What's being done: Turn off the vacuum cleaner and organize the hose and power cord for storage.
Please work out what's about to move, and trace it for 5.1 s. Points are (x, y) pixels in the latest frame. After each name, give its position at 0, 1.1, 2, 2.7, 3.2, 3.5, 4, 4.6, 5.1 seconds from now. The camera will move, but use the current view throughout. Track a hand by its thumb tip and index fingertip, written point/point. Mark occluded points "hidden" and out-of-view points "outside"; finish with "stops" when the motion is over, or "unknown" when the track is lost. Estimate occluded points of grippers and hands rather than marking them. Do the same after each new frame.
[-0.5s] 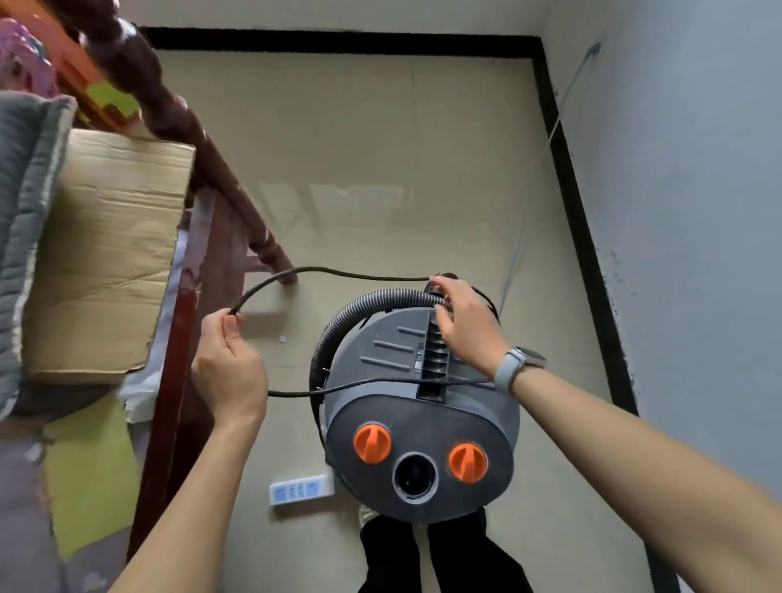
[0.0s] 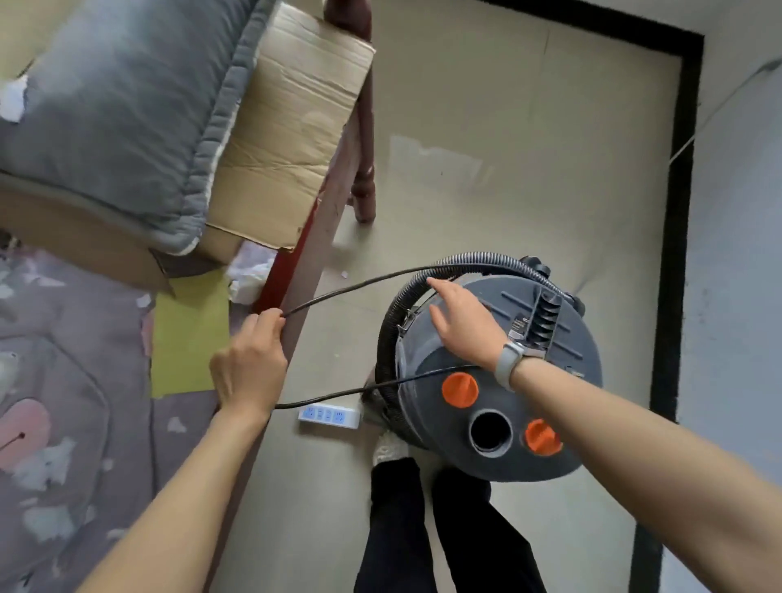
grey canister vacuum cleaner with hose: (491, 373) (491, 373) (491, 373) (491, 373) (491, 373) (491, 373) (491, 373) (493, 365) (506, 312)
black power cord: (305, 306) (309, 568) (609, 453) (631, 376) (584, 343) (577, 347) (612, 319) hidden hidden
left hand: (276, 315)/(277, 321) (302, 475)/(303, 465) (503, 402)/(490, 368) (534, 335)/(510, 312) (523, 325)/(511, 306) (522, 325)/(509, 304) (528, 329)/(504, 311) (499, 398)/(462, 338) (496, 310)/(489, 248)
right hand: (432, 303)/(431, 274) (432, 590)/(434, 585) (644, 428)/(646, 417) (638, 326)/(640, 313) (573, 301)/(565, 295) (572, 300)/(566, 289) (569, 352)/(566, 322) (530, 363)/(506, 342) (541, 306)/(532, 279)

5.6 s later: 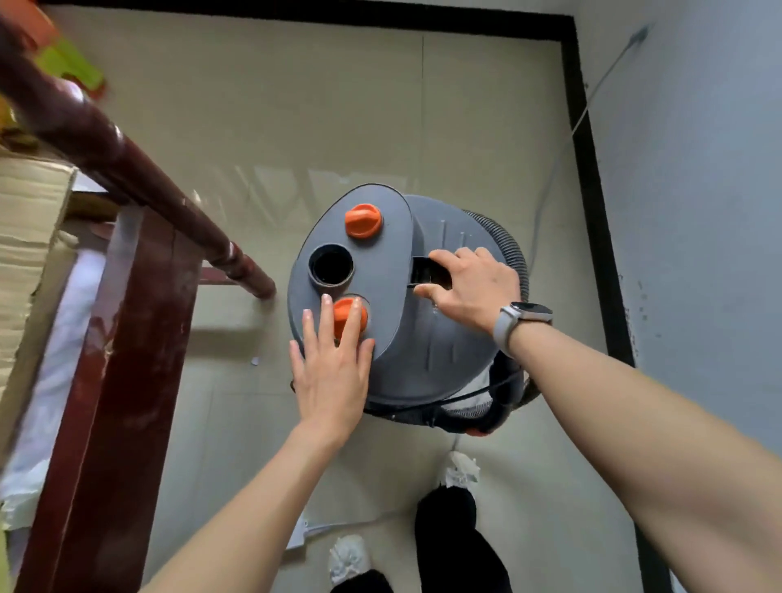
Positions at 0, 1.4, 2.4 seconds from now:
grey canister vacuum cleaner with hose: (403, 306) (281, 21) outside
black power cord: (470, 394) (311, 41) outside
left hand: (368, 337)/(355, 304) (230, 14)/outside outside
right hand: (415, 280)/(428, 252) outside outside

